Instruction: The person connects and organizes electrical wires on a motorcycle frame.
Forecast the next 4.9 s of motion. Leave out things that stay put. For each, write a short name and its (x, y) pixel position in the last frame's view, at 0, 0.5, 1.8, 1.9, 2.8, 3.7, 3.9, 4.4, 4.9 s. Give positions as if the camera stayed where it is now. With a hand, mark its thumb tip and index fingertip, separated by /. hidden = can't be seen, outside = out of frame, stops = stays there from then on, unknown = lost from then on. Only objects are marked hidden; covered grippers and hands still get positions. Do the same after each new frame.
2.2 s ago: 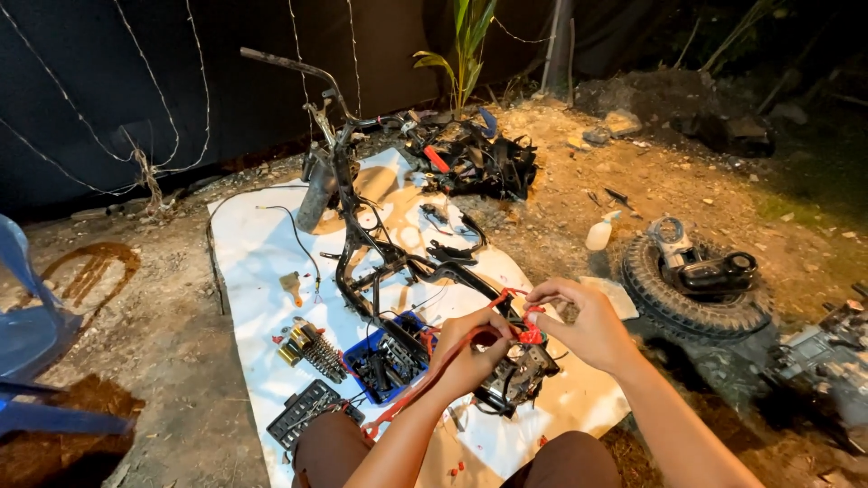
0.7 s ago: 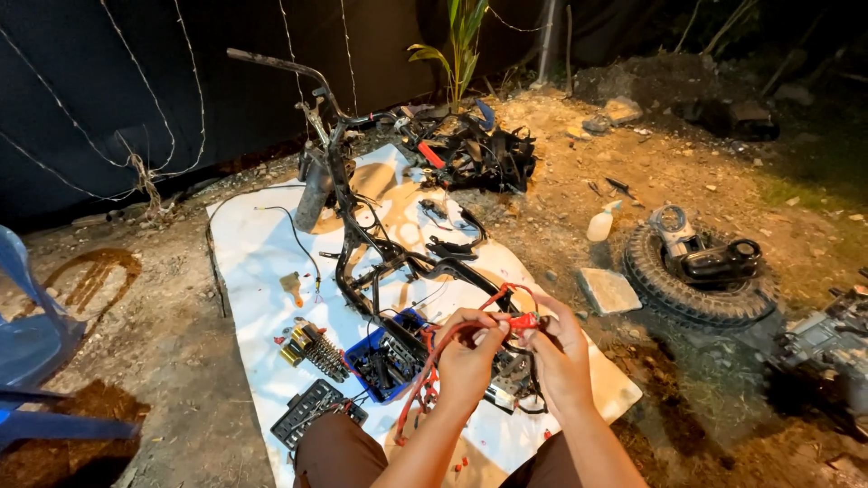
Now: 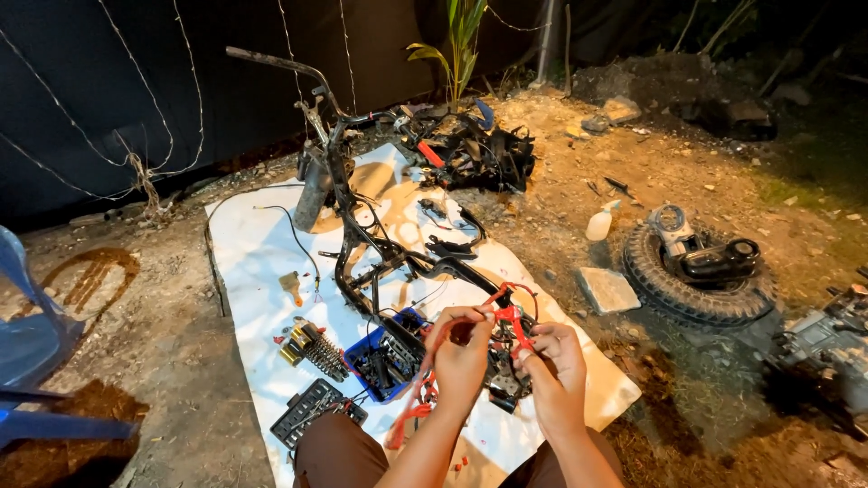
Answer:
red-wrapped wiring harness: (461, 314) (464, 312) (471, 327) (471, 329) (477, 334) (499, 360) (500, 369) (471, 339) (476, 337)
red electrical tape roll: (525, 348) (542, 347) (531, 328) (531, 329) (538, 326) (552, 300) (549, 302) (539, 342) (528, 325)
left hand: (487, 319)/(477, 318) (500, 314)/(489, 311) (507, 334)/(505, 314) (509, 332)/(509, 317) (516, 326)/(511, 309) (511, 349)/(516, 330) (515, 357)/(524, 338) (499, 328)/(499, 313) (500, 339)/(506, 317)
right hand: (525, 354)/(535, 332) (544, 354)/(554, 330) (527, 327)/(523, 324) (526, 329)/(522, 327) (539, 328)/(533, 328) (530, 297)/(533, 304) (529, 309)/(537, 308) (521, 356)/(518, 357) (535, 323)/(541, 332)

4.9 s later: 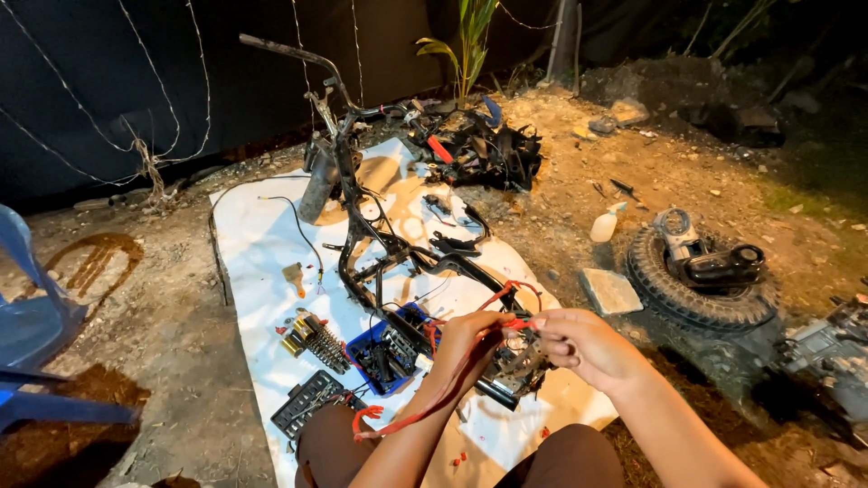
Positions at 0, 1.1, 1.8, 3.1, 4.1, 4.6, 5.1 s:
red-wrapped wiring harness: (481, 335) (491, 364) (466, 330) (489, 374) (450, 326) (442, 327) (445, 330)
red electrical tape roll: (533, 324) (533, 313) (566, 371) hidden (586, 320) (569, 313) (568, 316)
left hand: (505, 337)/(511, 315) (533, 360)/(519, 348) (504, 327)/(500, 318) (517, 370)/(520, 357) (494, 328)/(481, 324) (479, 324)/(466, 321) (486, 327)/(474, 325)
right hand: (541, 322)/(546, 331) (516, 317)/(522, 315) (551, 384)/(550, 386) (523, 315)/(517, 318) (601, 309)/(585, 310) (585, 310)/(575, 306) (561, 316)/(566, 311)

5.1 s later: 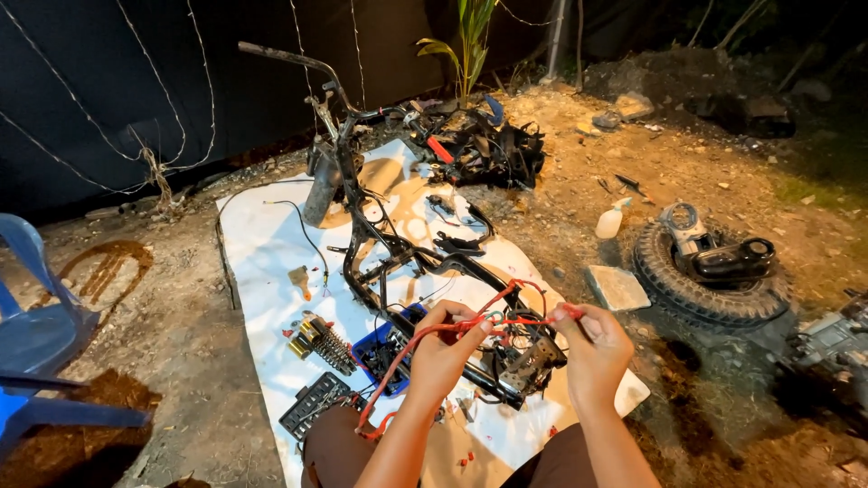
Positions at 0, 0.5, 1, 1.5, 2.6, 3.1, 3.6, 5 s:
red-wrapped wiring harness: (445, 328) (443, 324) (448, 330) (457, 338) (460, 339) (460, 339) (467, 340) (499, 354)
red electrical tape roll: (570, 313) (525, 351) (537, 337) (540, 335) (534, 326) (520, 341) (518, 344) (538, 337)
left hand: (486, 324)/(474, 322) (482, 318)/(469, 316) (489, 328)/(476, 325) (500, 332)/(486, 329) (507, 342)/(491, 335) (500, 343)/(487, 331) (504, 343)/(499, 334) (510, 350)/(519, 330)
right hand: (562, 313)/(567, 308) (524, 365)/(518, 342) (537, 348)/(528, 338) (539, 340)/(535, 330) (530, 338)/(539, 325) (514, 348)/(513, 338) (519, 353)/(521, 341) (553, 337)/(542, 335)

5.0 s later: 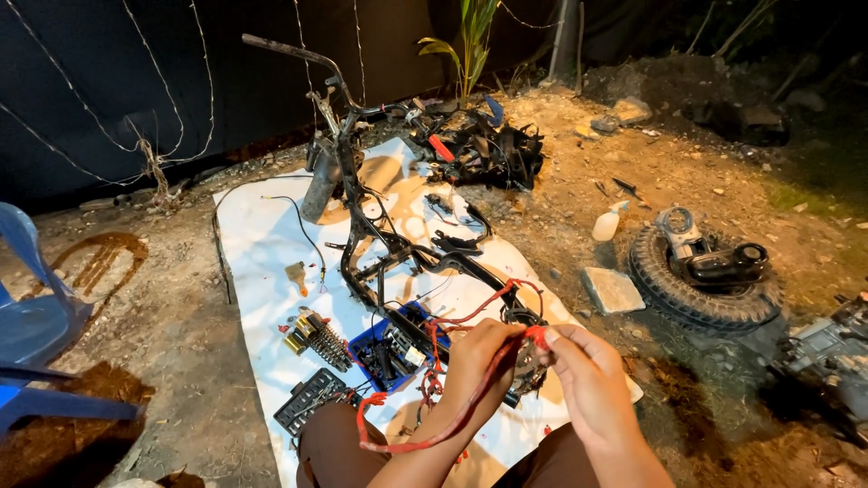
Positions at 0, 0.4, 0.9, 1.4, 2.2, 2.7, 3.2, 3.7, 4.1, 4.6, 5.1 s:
red-wrapped wiring harness: (502, 352) (503, 354) (497, 355) (495, 365) (484, 347) (475, 340) (474, 322) (485, 317) (494, 333) (500, 348) (501, 350)
red electrical tape roll: (540, 336) (547, 306) (540, 319) (537, 325) (522, 337) (515, 342) (521, 352) (534, 349) (556, 337) (554, 330) (551, 343)
left hand: (512, 348)/(522, 328) (520, 344)/(522, 332) (530, 359)/(522, 342) (536, 372)/(519, 358) (516, 355)/(510, 338) (509, 344)/(502, 330) (513, 328)/(506, 323) (528, 320)/(521, 316) (540, 353)/(534, 341) (548, 374)/(537, 356) (547, 379)/(536, 362)
right hand: (554, 336)/(544, 334) (564, 300)/(556, 306) (555, 322)/(544, 314) (551, 333)/(555, 319) (542, 352)/(525, 335) (522, 358)/(514, 346) (528, 366)/(524, 353) (543, 358)/(538, 348) (567, 337)/(557, 339) (563, 338)/(564, 326) (568, 348)/(559, 329)

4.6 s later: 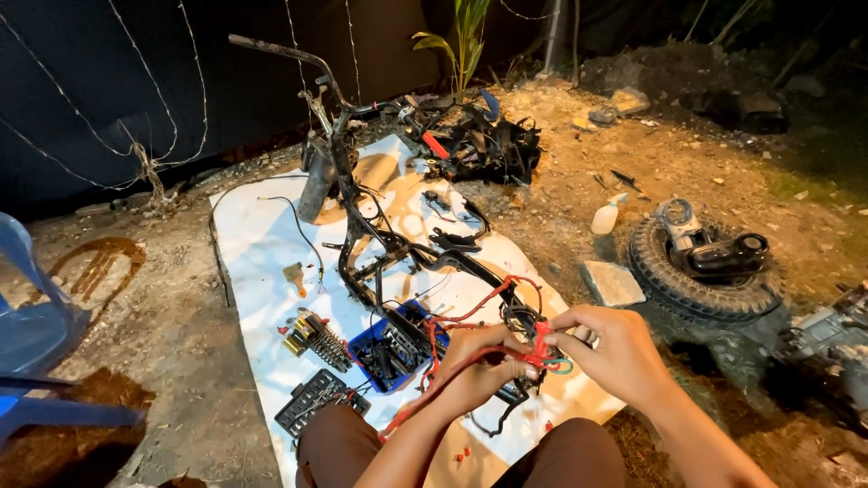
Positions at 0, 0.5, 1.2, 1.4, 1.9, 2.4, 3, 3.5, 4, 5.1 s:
red-wrapped wiring harness: (488, 350) (489, 351) (477, 331) (474, 332) (486, 346) (490, 354) (489, 354) (476, 346) (470, 339) (478, 342)
red electrical tape roll: (542, 329) (539, 343) (521, 354) (521, 358) (535, 364) (538, 340) (533, 340) (530, 336) (526, 347) (523, 370)
left hand: (536, 374)/(526, 357) (536, 380)/(524, 363) (514, 340)/(505, 326) (513, 345)/(502, 334) (530, 378)/(519, 357) (543, 384)/(511, 344) (529, 388)/(512, 356) (511, 348)/(505, 354) (509, 346)/(508, 351) (516, 351)/(514, 351)
right hand: (551, 338)/(553, 325) (556, 348)/(547, 329) (529, 368)/(543, 353) (533, 366)/(561, 349) (544, 369)/(554, 359) (552, 344)/(552, 329) (546, 341)/(543, 334) (544, 339)/(544, 331) (539, 347)/(540, 340) (528, 381)/(533, 370)

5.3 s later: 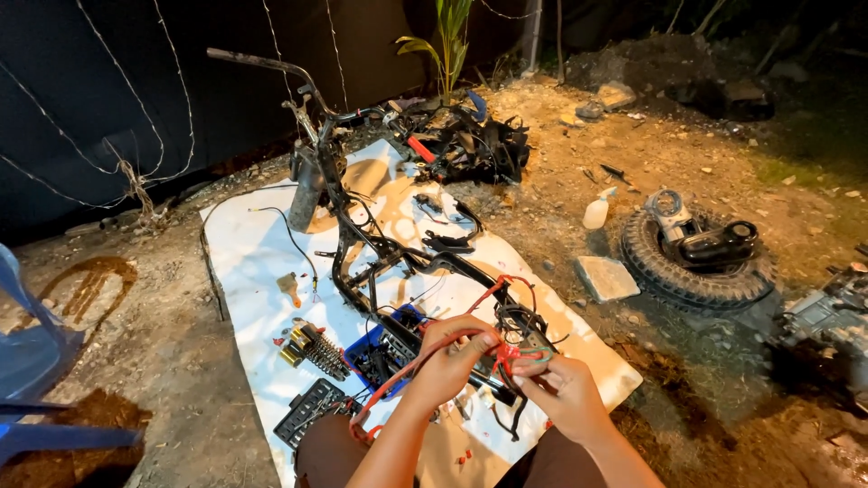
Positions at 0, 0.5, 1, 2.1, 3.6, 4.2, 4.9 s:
red-wrapped wiring harness: (464, 332) (466, 333) (475, 328) (473, 325) (476, 342) (476, 352) (466, 328)
red electrical tape roll: (514, 366) (507, 369) (502, 398) (516, 364) (536, 300) (521, 341) (503, 388)
left hand: (493, 337)/(494, 339) (499, 336)/(504, 342) (502, 339)/(512, 351) (497, 321)/(496, 321) (505, 344)/(505, 341) (505, 360)/(509, 352) (492, 326)/(494, 323)
right hand: (520, 382)/(520, 377) (523, 371)/(521, 354) (503, 398)/(497, 385) (505, 386)/(506, 351) (533, 305)/(531, 299) (507, 354)/(491, 348) (509, 372)/(499, 386)

